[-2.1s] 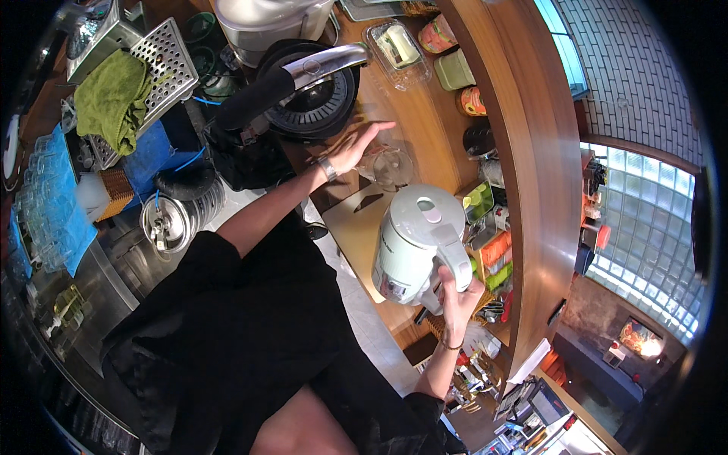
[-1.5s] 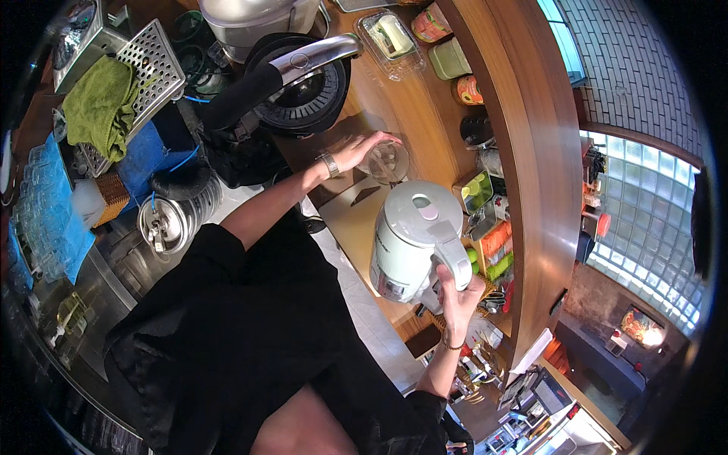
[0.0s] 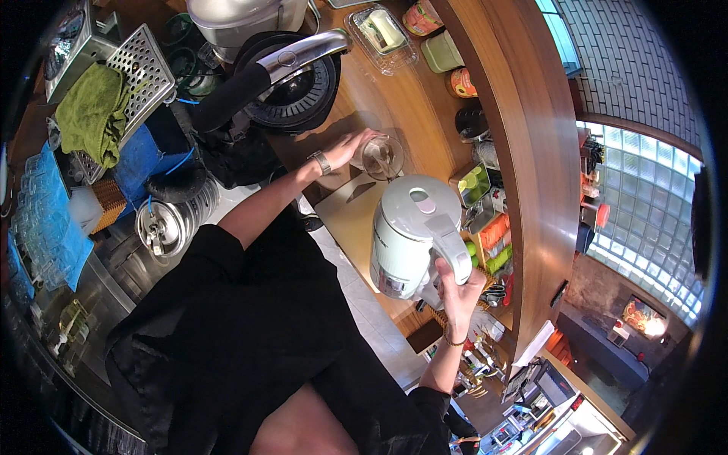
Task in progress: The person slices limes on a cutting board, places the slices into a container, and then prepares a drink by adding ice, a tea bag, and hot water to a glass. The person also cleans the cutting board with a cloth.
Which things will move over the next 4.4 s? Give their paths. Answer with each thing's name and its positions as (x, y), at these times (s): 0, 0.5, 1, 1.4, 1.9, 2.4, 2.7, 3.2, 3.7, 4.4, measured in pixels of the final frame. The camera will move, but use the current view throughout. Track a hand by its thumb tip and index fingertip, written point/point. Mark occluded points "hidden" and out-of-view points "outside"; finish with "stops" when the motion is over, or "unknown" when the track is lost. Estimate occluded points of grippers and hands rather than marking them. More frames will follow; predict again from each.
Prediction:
white electric kettle: (414, 235) (414, 233) (416, 232) (417, 231) (416, 231) (413, 229) (415, 230) (413, 231) (414, 229) (434, 251)
clear glass of tea: (380, 157) (380, 157) (380, 157) (380, 157) (380, 157) (380, 157) (380, 157) (380, 157) (379, 160) (377, 132)
left hand: (368, 128)/(383, 137) (364, 130)/(378, 137) (360, 132)/(370, 136) (358, 135)/(366, 133) (343, 150)/(346, 135) (338, 164)/(353, 131) (334, 175)/(354, 140) (348, 171)/(382, 131) (344, 171)/(379, 128) (358, 154)/(381, 109)
right hand: (438, 264)/(440, 271) (439, 261)/(441, 265) (441, 258)/(442, 261) (444, 254)/(445, 263) (440, 257)/(440, 259) (433, 248)/(435, 250) (438, 246)/(439, 250) (435, 246)/(435, 247) (435, 250)/(435, 252) (448, 293)/(442, 298)

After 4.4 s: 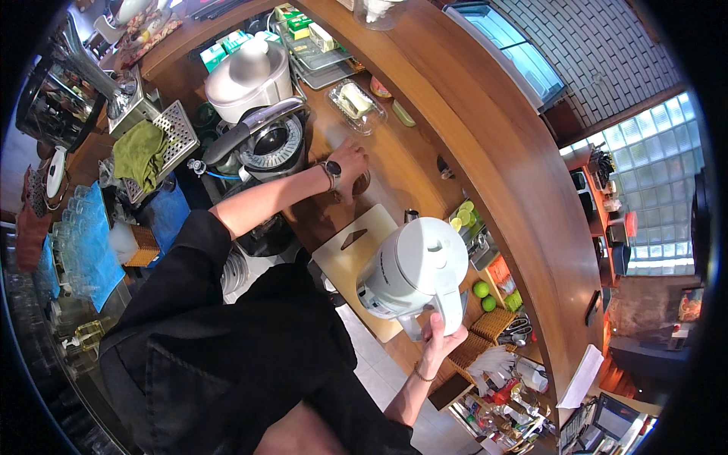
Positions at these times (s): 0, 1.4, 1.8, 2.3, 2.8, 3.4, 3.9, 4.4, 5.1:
white electric kettle: (414, 271) (412, 251) (410, 271) (411, 279) (407, 268) (409, 272) (402, 268) (215, 296) (116, 225)
clear glass of tea: (355, 180) (330, 110) (330, 110) (330, 110) (330, 110) (330, 110) (330, 110) hidden hidden
white paper coaster with red logo: hidden hidden hidden hidden (337, 82) (334, 102) (309, 109) hidden hidden
left hand: (343, 201)/(358, 162) outside outside outside (322, 79)/(326, 72) (315, 103)/(315, 99) (230, 159)/(232, 147) (265, 375)/(262, 373) (255, 400)/(254, 400)
right hand: (436, 313)/(434, 322) (409, 303)/(424, 308) (406, 315)/(414, 324) (397, 330)/(417, 337) (403, 321)/(399, 325) (396, 326)/(403, 331) (412, 311)/(407, 316) (294, 299)/(311, 304) (164, 220)/(174, 223)

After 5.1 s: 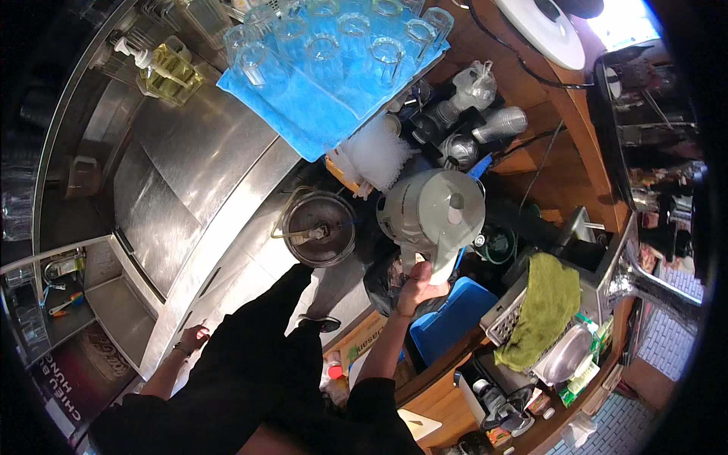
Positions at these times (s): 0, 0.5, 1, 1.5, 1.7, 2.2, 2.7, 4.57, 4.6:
white electric kettle: (432, 213) (428, 201) (406, 213) stops
red-framed glass fridge door: hidden hidden (82, 371) (82, 371) (82, 371) (77, 375) (135, 445) (171, 443) (173, 444)
left hand: (209, 336)/(206, 330) (228, 352)/(227, 346) (235, 396)/(248, 402) (223, 440)/(214, 442) (221, 441)/(213, 442) outside (148, 441)/(149, 440) (143, 417)/(140, 412) (144, 417)/(141, 413)
right hand: (427, 260)/(420, 265) (419, 236)/(432, 237) (268, 335)/(277, 322) (160, 415)/(154, 406) (133, 424)/(126, 416) (109, 427)/(108, 421) (148, 448)/(147, 447) outside outside

